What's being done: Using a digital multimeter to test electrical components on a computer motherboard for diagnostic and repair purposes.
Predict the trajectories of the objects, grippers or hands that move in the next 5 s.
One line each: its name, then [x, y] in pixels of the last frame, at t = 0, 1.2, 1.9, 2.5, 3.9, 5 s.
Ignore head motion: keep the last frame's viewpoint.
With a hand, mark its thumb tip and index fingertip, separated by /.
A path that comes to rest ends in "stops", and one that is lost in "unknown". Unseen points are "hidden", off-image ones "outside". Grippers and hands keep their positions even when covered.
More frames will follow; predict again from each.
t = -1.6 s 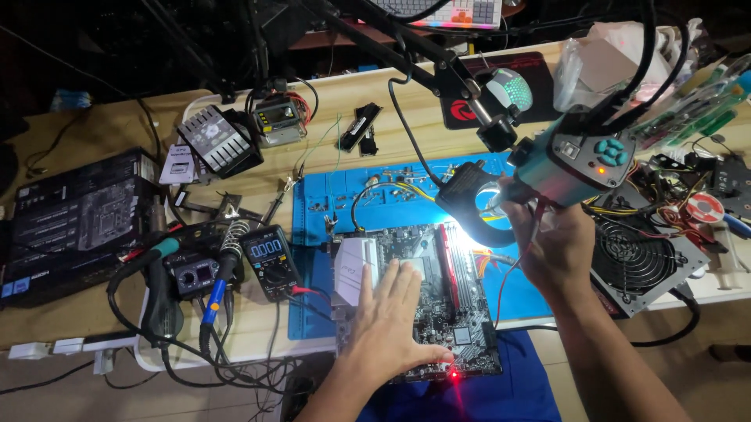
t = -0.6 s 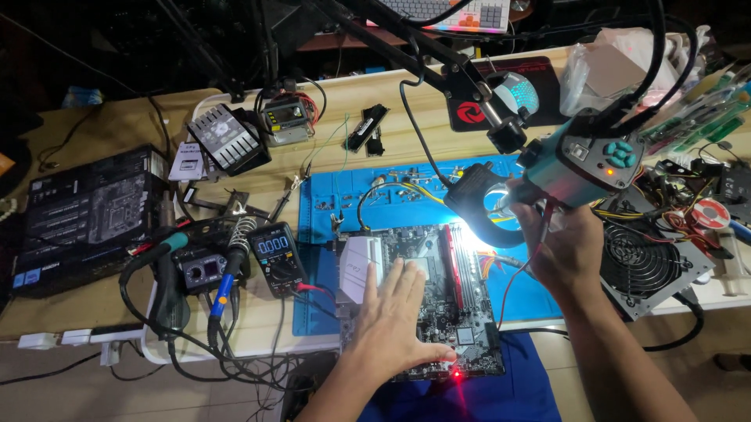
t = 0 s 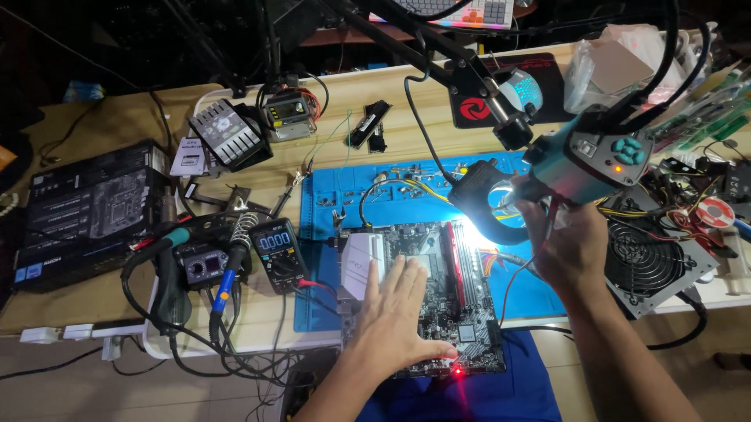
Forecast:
red multimeter probe: [553, 213] [557, 212] [571, 231] [565, 324] [624, 376] [637, 328]
right hand: [522, 202]/[519, 190] [524, 204]/[535, 182] [555, 233]/[565, 200] [570, 351]/[547, 334] [648, 347]/[639, 328] [623, 310]/[624, 306]

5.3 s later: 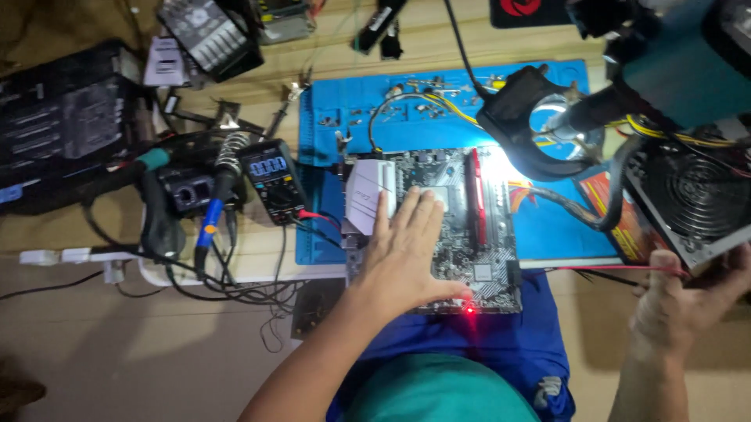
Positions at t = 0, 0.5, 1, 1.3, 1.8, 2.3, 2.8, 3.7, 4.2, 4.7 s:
red multimeter probe: [681, 274] [615, 313] [553, 187] [559, 184] hidden hidden hidden [671, 175] [649, 154] [647, 154]
teal digital microscope with ring light: [678, 64] [678, 64] [678, 64] [678, 64] [678, 64] [678, 64] [678, 64] [689, 65] [669, 72] [663, 76]
left hand: [474, 293]/[441, 198] [475, 295]/[442, 198] [488, 299]/[446, 208] [480, 296]/[446, 198] [479, 295]/[445, 198] [468, 290]/[442, 197] stops
right hand: [666, 247]/[732, 236] [688, 331]/[631, 292] [546, 188]/[567, 201] [537, 172]/[553, 199] [527, 170]/[548, 194] [529, 177]/[544, 191] [527, 174]/[545, 195] [601, 129]/[643, 123] [576, 119]/[594, 110] [575, 120]/[600, 118]

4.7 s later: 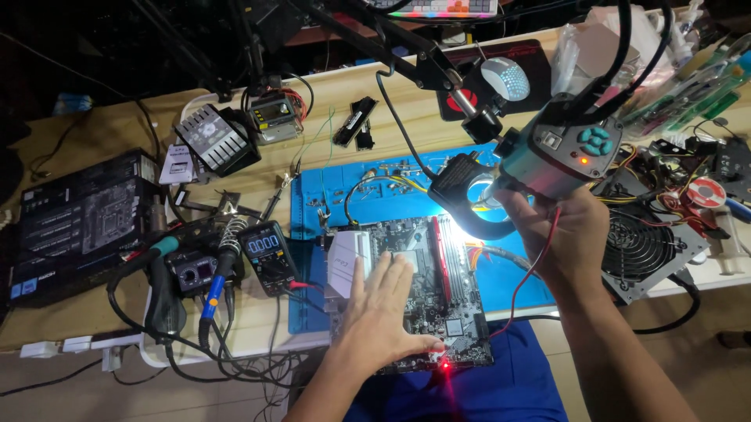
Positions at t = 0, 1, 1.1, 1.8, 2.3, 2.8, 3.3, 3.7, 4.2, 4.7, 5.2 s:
red multimeter probe: [557, 213] [559, 214] [568, 221] [505, 248] [503, 231] [502, 226] [503, 217] [500, 207] stops
right hand: [500, 192]/[519, 189] [501, 191]/[532, 198] [515, 194]/[546, 181] [494, 243]/[511, 252] [482, 232]/[497, 255] [476, 227]/[484, 248] [472, 228]/[478, 229] [467, 228]/[477, 224] [481, 264]/[489, 263] [497, 288]/[504, 288] [502, 270]/[509, 272]

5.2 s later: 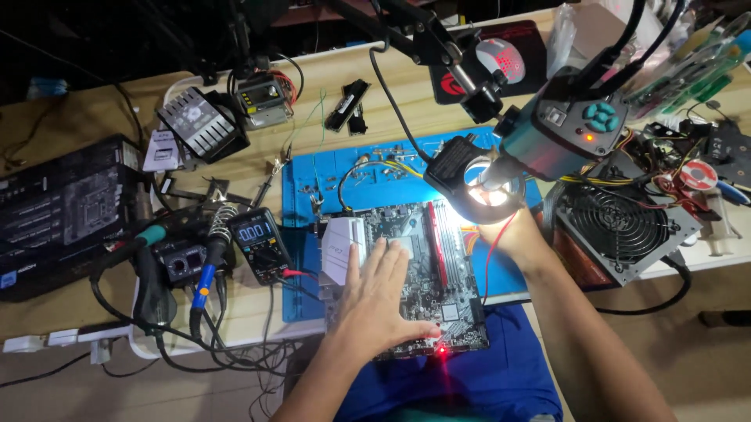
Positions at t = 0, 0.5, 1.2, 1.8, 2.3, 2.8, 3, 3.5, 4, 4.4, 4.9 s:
red multimeter probe: [495, 195] [496, 194] [495, 195] [495, 195] [499, 196] [504, 195] [503, 194] [488, 223] [482, 226] [483, 231] [484, 234]
right hand: [496, 260]/[503, 262] [497, 250]/[504, 255] [496, 247]/[503, 255] [495, 247]/[501, 259] [500, 283]/[508, 298] [497, 286]/[506, 303] [496, 285]/[505, 303] [470, 252]/[481, 277] [465, 220]/[475, 250] [461, 217]/[470, 237] [469, 228]/[488, 251]

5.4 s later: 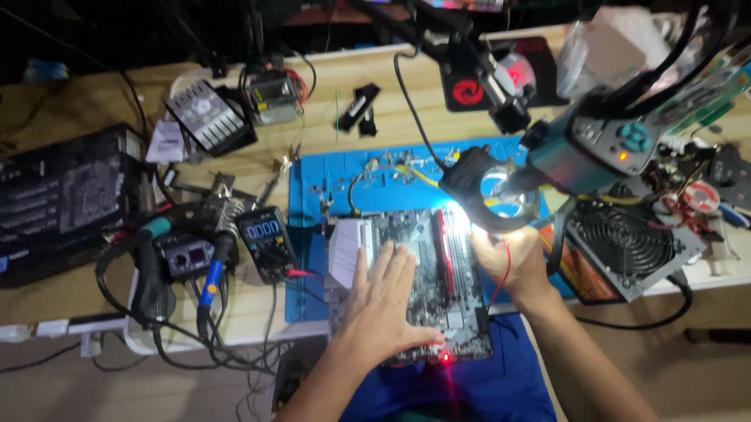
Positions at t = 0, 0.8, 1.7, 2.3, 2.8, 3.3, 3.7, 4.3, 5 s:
red multimeter probe: [493, 239] [603, 407] [630, 322] [641, 314] [622, 310] [623, 315] [623, 315] [627, 370] [533, 315]
right hand: [481, 230]/[497, 254] [582, 371]/[565, 365] [638, 314]/[643, 292] [642, 301]/[638, 313] [619, 300]/[651, 277] [620, 296]/[641, 282] [618, 299]/[644, 278] [689, 392]/[652, 332] [524, 322]/[524, 301]

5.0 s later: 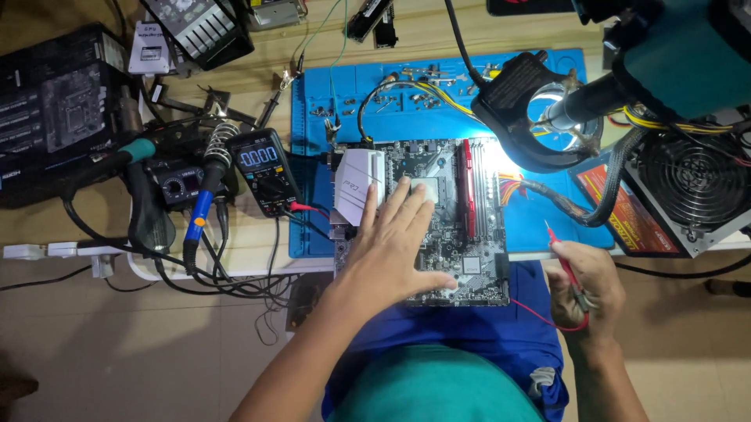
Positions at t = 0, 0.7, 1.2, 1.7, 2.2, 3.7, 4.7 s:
red multimeter probe: [564, 265] [553, 334] [507, 337] [500, 333] [499, 332] [495, 328] [502, 329]
left hand: [458, 287]/[432, 195] [396, 237]/[357, 184] [394, 225]/[343, 173] [396, 221]/[347, 178] [394, 220]/[362, 187] [393, 219]/[358, 185] [440, 263]/[431, 234]
right hand: [553, 273]/[556, 249] [587, 358]/[546, 333] [532, 323]/[502, 320] [520, 318]/[496, 326] [518, 316]/[494, 327] [510, 312]/[489, 323] [510, 313]/[491, 324]

